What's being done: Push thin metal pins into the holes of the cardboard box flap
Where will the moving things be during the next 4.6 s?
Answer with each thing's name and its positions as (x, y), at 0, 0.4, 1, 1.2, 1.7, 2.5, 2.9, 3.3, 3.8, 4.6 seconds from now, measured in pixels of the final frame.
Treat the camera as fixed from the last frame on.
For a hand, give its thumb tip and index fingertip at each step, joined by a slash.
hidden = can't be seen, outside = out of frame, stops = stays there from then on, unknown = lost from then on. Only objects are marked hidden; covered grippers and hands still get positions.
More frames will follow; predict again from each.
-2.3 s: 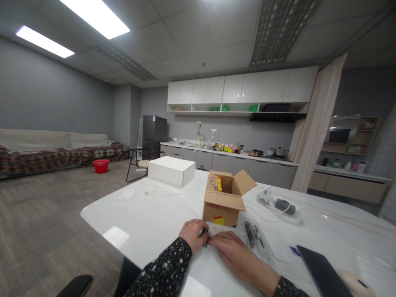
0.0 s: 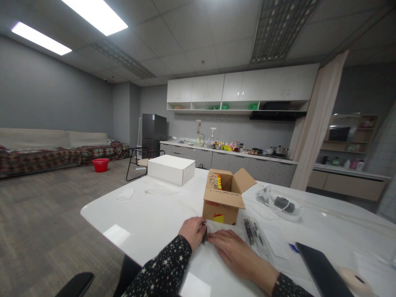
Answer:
thin metal pin: hidden hidden hidden hidden hidden hidden hidden hidden (207, 239) (226, 183)
right hand: (219, 248)/(206, 243) (220, 249)/(208, 243) (220, 248)/(207, 244) (221, 248)/(208, 244) (220, 248)/(208, 244) (221, 249)/(207, 245) (220, 249)/(207, 245) (220, 249)/(207, 246) (218, 250)/(207, 247) (227, 185)/(224, 184)

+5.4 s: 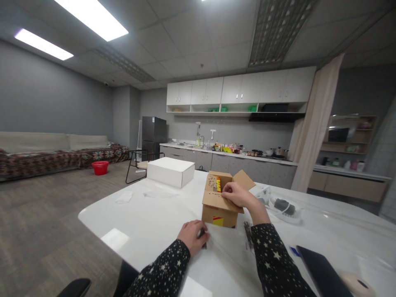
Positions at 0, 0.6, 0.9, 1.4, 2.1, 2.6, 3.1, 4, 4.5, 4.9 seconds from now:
thin metal pin: (222, 194) (221, 195) (221, 194) (222, 194) (221, 194) (221, 191) (222, 185) stops
right hand: (222, 194)/(223, 195) (222, 194)/(223, 196) (223, 193)/(223, 196) (223, 192)/(224, 195) (222, 193)/(224, 195) (223, 189)/(224, 191) (223, 184)/(222, 182) (222, 179)/(220, 178) (222, 181)/(219, 180) (221, 185)/(218, 182)

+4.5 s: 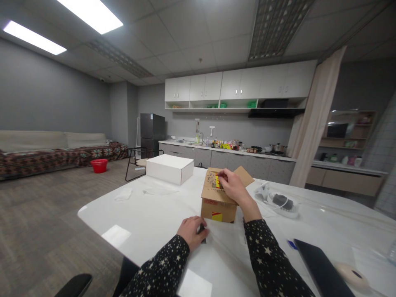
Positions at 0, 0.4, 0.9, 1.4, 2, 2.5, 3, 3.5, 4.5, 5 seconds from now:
thin metal pin: (218, 177) (218, 180) (218, 182) (219, 181) (219, 181) (219, 178) (210, 172) (200, 231) (208, 236) (209, 241)
right hand: (220, 177)/(217, 177) (219, 181)/(216, 179) (220, 184)/(218, 186) (220, 181)/(220, 184) (220, 179)/(220, 183) (219, 178)/(219, 182) (210, 175)/(210, 176) (204, 235)/(200, 238) (213, 240)/(205, 240) (211, 241)/(204, 243)

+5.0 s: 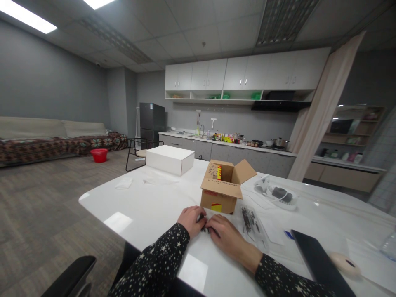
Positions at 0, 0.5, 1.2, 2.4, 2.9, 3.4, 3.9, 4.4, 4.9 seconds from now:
thin metal pin: (210, 229) (213, 232) (212, 233) (213, 231) (212, 231) (213, 230) (220, 205) (235, 169) (225, 180)
right hand: (213, 230)/(206, 232) (217, 235)/(210, 233) (211, 234)/(209, 233) (210, 231)/(209, 233) (210, 231)/(209, 233) (212, 231)/(209, 233) (218, 206)/(217, 209) (232, 173)/(233, 174) (226, 181)/(226, 181)

